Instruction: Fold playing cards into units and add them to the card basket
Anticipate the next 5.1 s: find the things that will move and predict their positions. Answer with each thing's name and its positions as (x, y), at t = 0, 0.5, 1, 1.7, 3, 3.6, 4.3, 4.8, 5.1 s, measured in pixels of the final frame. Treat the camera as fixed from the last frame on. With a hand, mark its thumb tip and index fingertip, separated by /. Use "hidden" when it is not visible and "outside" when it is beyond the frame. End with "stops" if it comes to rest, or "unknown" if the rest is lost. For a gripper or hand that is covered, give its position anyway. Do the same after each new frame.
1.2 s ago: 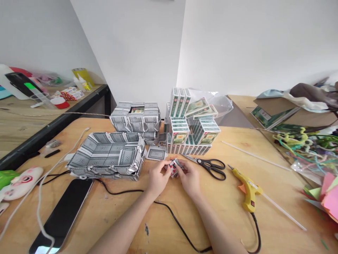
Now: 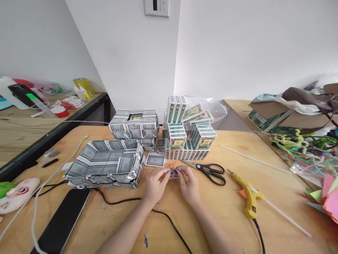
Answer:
left hand: (169, 174)/(171, 172) (168, 174)/(171, 171) (168, 174)/(171, 171) (167, 177)/(171, 171) (166, 174)/(169, 165) (166, 174)/(167, 169) (169, 174)/(173, 167) (169, 174)/(171, 173) (168, 174)/(172, 171)

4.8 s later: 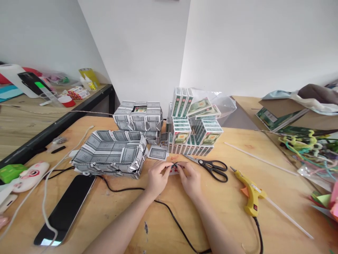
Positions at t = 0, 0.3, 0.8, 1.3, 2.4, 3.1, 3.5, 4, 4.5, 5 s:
left hand: (170, 167)/(173, 166) (170, 166)/(174, 164) (169, 167)/(173, 160) (169, 166)/(172, 155) (172, 167)/(177, 161) (171, 167)/(174, 164) (171, 166)/(172, 166) (170, 169)/(173, 164) stops

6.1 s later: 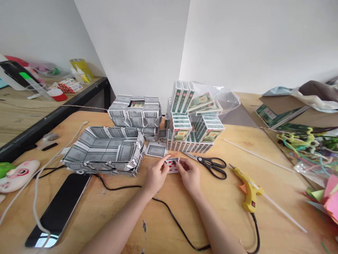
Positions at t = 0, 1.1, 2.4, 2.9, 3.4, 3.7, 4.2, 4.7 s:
folded red-suit playing card unit: (173, 165) (174, 168) (180, 161) (176, 166) stops
left hand: (165, 165)/(171, 156) (166, 162)/(172, 158) (165, 162)/(167, 155) (173, 172)/(172, 173) (174, 171)/(174, 171) (173, 172)/(174, 172) (174, 172)/(177, 169) (178, 176)/(177, 172)
right hand: (177, 163)/(176, 162) (177, 162)/(173, 162) (186, 156)/(179, 156) (177, 162)/(174, 159) (179, 159)/(177, 155) (178, 161)/(179, 154) (176, 163)/(179, 158) (178, 165)/(179, 155)

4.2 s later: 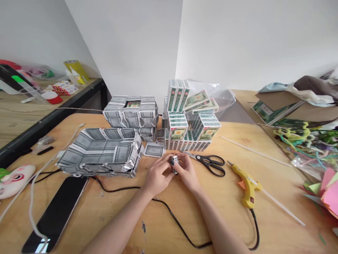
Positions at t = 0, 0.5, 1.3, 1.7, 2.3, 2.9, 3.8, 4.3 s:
left hand: (172, 171)/(175, 168) (176, 175)/(175, 171) (172, 169)/(176, 158) (171, 167)/(169, 151) (167, 168)/(170, 152) stops
right hand: (174, 162)/(177, 157) (176, 164)/(177, 155) (170, 171)/(177, 151) (177, 164)/(179, 150) (176, 166)/(177, 151) (175, 163)/(172, 165) (173, 164)/(170, 161) (170, 169)/(167, 163)

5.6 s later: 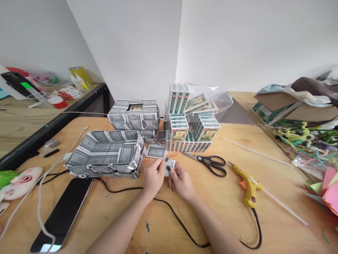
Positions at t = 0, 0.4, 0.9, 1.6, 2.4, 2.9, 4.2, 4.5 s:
folded red-suit playing card unit: (170, 167) (158, 156) (124, 155) (125, 152) (126, 152) (125, 152) (125, 157) (125, 157)
left hand: (164, 162)/(162, 171) (147, 158)/(148, 155) (120, 156)/(119, 149) (122, 158)/(125, 148) (121, 158)/(129, 148) (120, 158)/(125, 147) (159, 162)/(161, 155) (160, 162)/(163, 156)
right hand: (170, 167)/(169, 171) (180, 159)/(175, 160) (173, 165)/(172, 167) (172, 166)/(170, 169) stops

